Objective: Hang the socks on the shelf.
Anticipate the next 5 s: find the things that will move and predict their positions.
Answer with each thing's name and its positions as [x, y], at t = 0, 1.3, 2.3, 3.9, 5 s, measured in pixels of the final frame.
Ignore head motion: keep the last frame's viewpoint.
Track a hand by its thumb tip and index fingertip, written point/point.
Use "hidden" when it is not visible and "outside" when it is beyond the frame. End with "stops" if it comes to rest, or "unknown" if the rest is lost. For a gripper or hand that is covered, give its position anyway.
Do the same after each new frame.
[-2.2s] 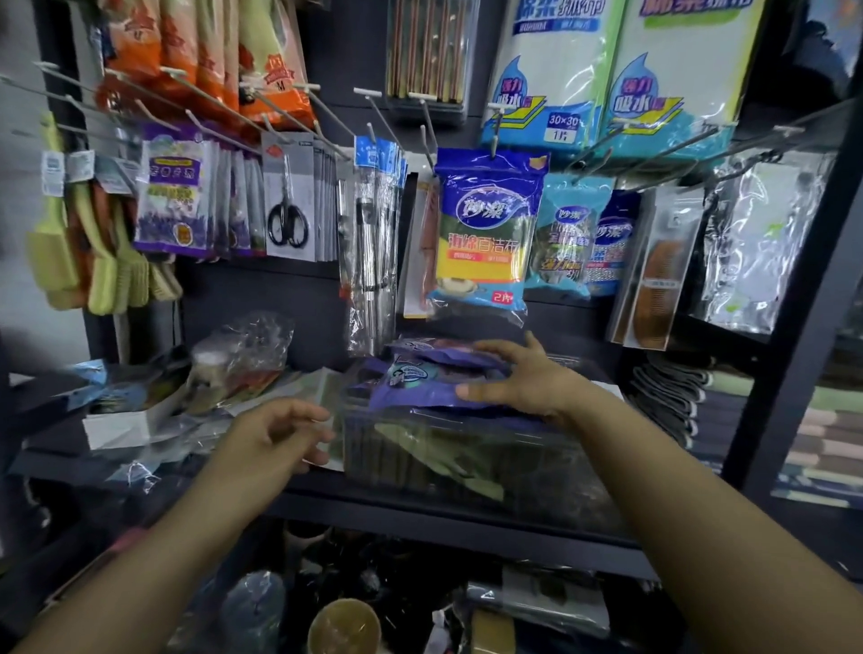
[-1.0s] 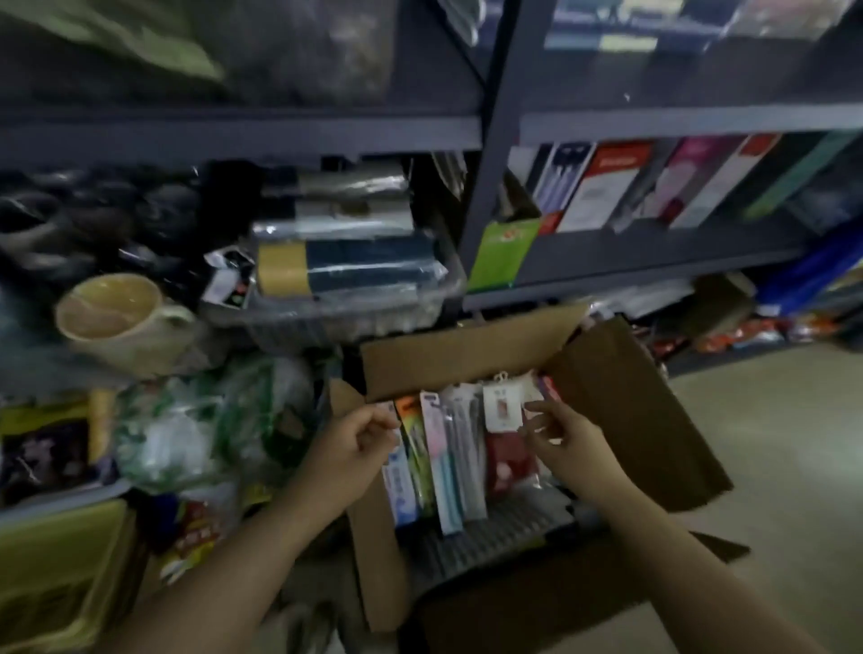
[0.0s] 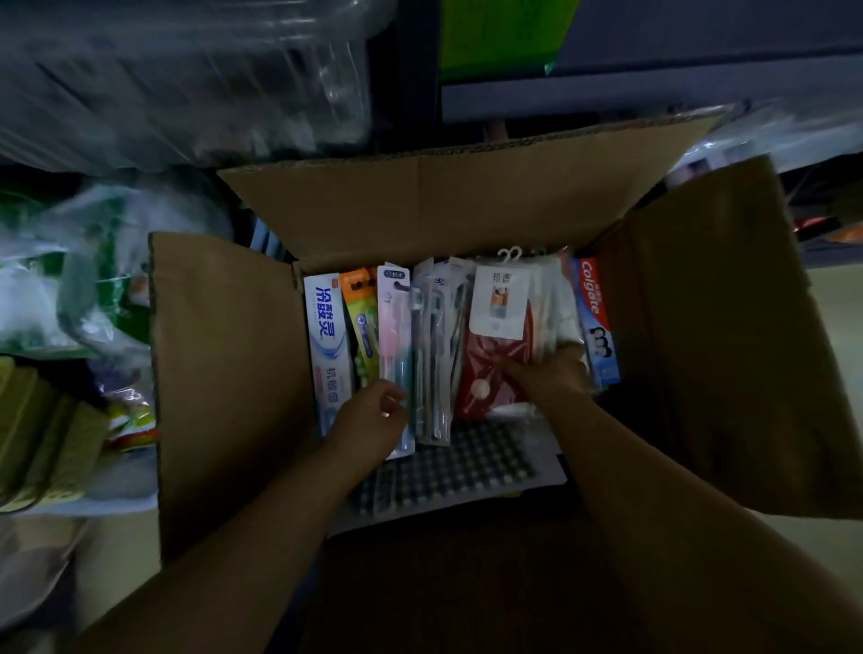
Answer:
cream white socks pack: [553, 317] [549, 331] [468, 394] hidden hidden
red socks pack: [496, 340] [394, 415] [369, 414] hidden hidden
left hand: [399, 408]/[408, 403] [405, 380]/[407, 360] [398, 349]/[409, 346] unknown
right hand: [491, 358]/[556, 348] [550, 353]/[577, 334] [474, 419]/[466, 376] unknown

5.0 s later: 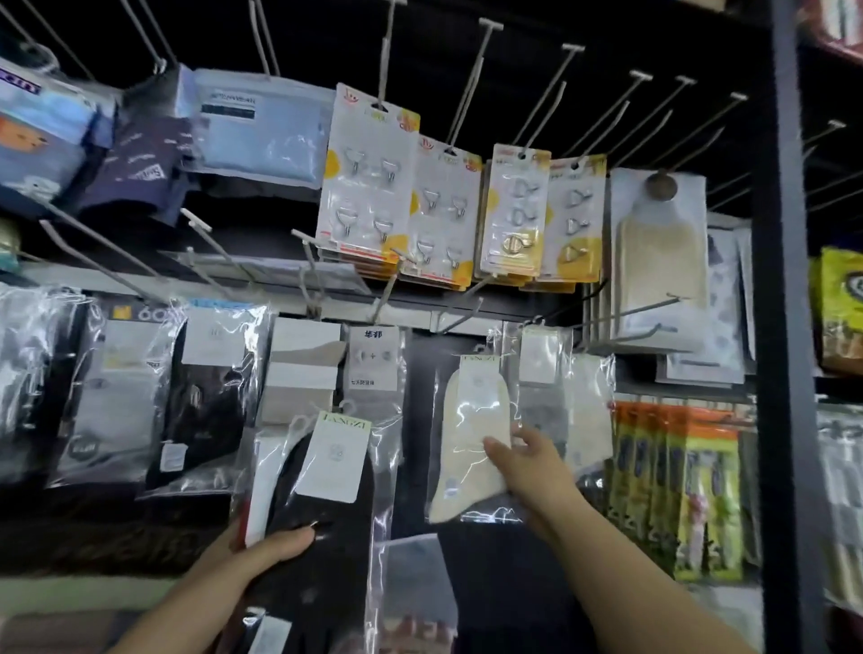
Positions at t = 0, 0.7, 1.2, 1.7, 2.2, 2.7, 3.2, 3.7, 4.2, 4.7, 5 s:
cream white socks pack: [475, 438] [454, 407] [450, 412] [443, 410] [443, 410] hidden hidden hidden hidden hidden hidden
black socks pack: hidden hidden [346, 518] [364, 509] [400, 503] [457, 409] [447, 417] [443, 406] [443, 406] hidden hidden
red socks pack: hidden hidden [314, 501] [324, 496] [348, 524] [370, 491] [357, 506] [375, 507] [441, 463] [453, 414] [448, 416]
right hand: [485, 440]/[490, 434] [453, 410]/[454, 404] [446, 479]/[470, 457] [389, 515]/[453, 468] [399, 499]/[414, 505] [452, 395]/[473, 395] [448, 439]/[464, 435] [368, 500]/[404, 475] [443, 454]/[459, 449] [452, 401]/[462, 396] [436, 492]/[448, 507]

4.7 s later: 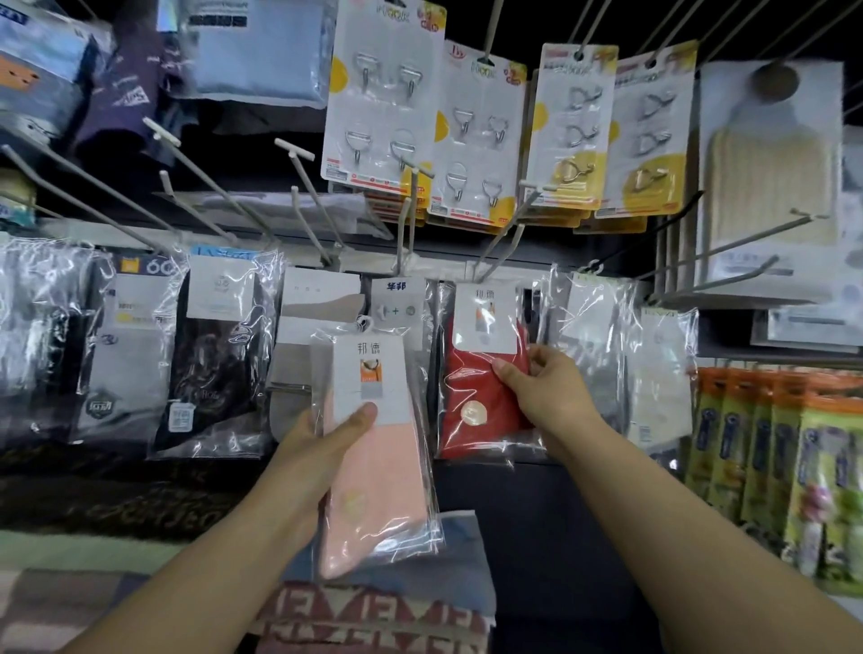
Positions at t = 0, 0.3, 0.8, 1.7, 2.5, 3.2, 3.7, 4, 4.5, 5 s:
pink socks pack: [376, 452] [374, 458] [403, 461] [485, 374] [445, 391] stops
beige socks pack: hidden hidden hidden [371, 450] [448, 440] [484, 382] [461, 382] stops
light grey socks pack: hidden hidden hidden hidden [375, 435] [361, 434] [434, 433] [509, 409] [489, 385] [485, 395]
left hand: [377, 407]/[369, 402] [376, 416]/[374, 410] [411, 426]/[391, 413] [358, 408]/[353, 403] [373, 407]/[376, 404] [342, 407]/[345, 404] [415, 416]/[424, 408] [387, 423]/[395, 418] [361, 439]/[372, 439] [299, 537]/[314, 539]
right hand: [488, 360]/[501, 356] [468, 465]/[483, 483] [393, 477]/[439, 460] [494, 369]/[507, 360] [446, 444]/[469, 449] [485, 396]/[499, 392] [432, 452]/[454, 454] [516, 412]/[531, 426] [491, 392]/[495, 391] [443, 552]/[443, 528]

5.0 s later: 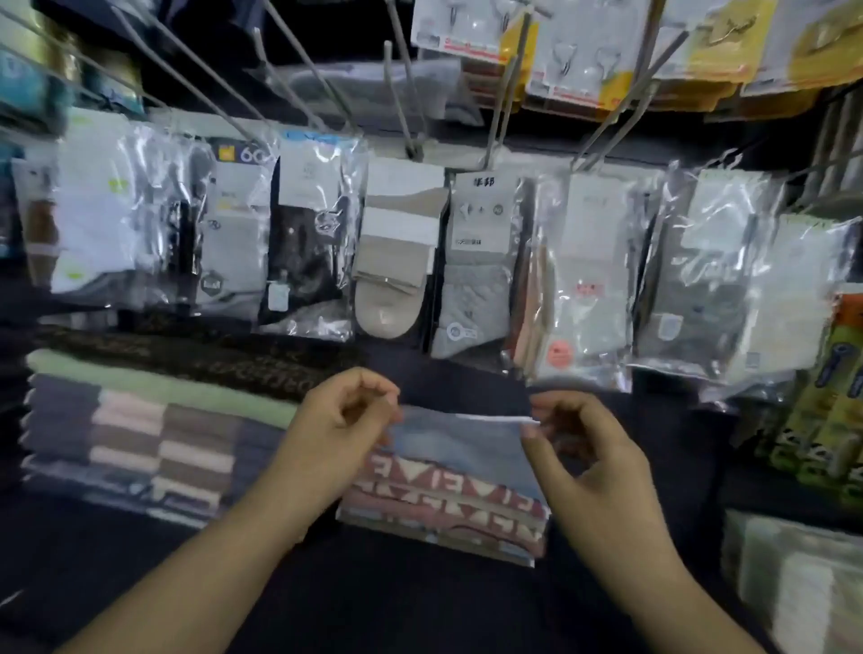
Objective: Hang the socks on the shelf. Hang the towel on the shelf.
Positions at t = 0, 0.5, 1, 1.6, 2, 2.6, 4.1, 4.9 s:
left hand: [387, 403]/[400, 404] outside unknown
right hand: [522, 432]/[527, 408] outside outside outside outside outside outside unknown

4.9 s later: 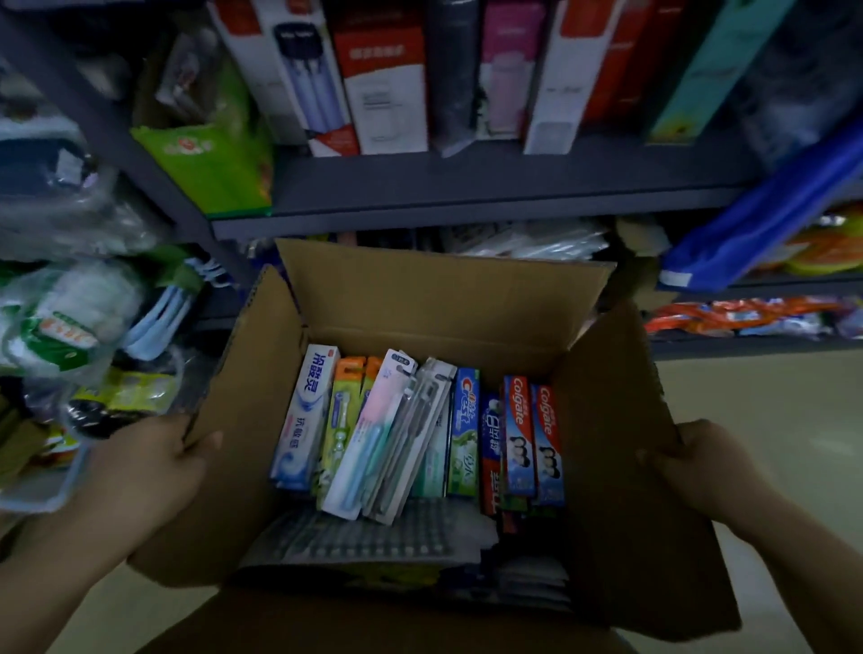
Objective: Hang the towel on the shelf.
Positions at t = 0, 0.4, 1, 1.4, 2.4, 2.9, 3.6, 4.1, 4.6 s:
open cardboard box: [431, 452] [722, 481] outside outside outside outside outside stops
green checked bath towel pack: [371, 534] [371, 534] [371, 534] [371, 534] [371, 534] [371, 534] outside outside outside
left hand: [214, 436]/[201, 449] [489, 425]/[474, 444] outside outside outside outside outside outside outside
right hand: [634, 452]/[643, 472] outside outside outside outside outside outside outside outside

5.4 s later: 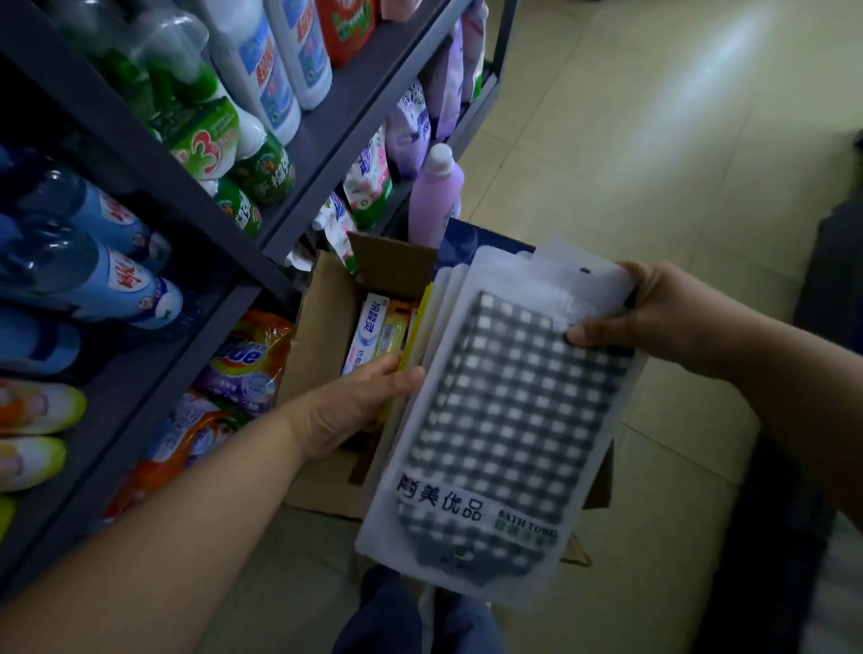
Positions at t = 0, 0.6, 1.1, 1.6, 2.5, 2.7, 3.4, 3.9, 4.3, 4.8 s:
green checked bath towel pack: [502, 425] [481, 383] hidden hidden hidden hidden hidden hidden hidden hidden
stack of packaged bath towels: [431, 351] [330, 322] hidden hidden hidden hidden hidden hidden hidden hidden
left hand: [424, 374]/[422, 350] [396, 411]/[376, 329] unknown
right hand: [563, 342]/[563, 303] [511, 382]/[507, 353] unknown

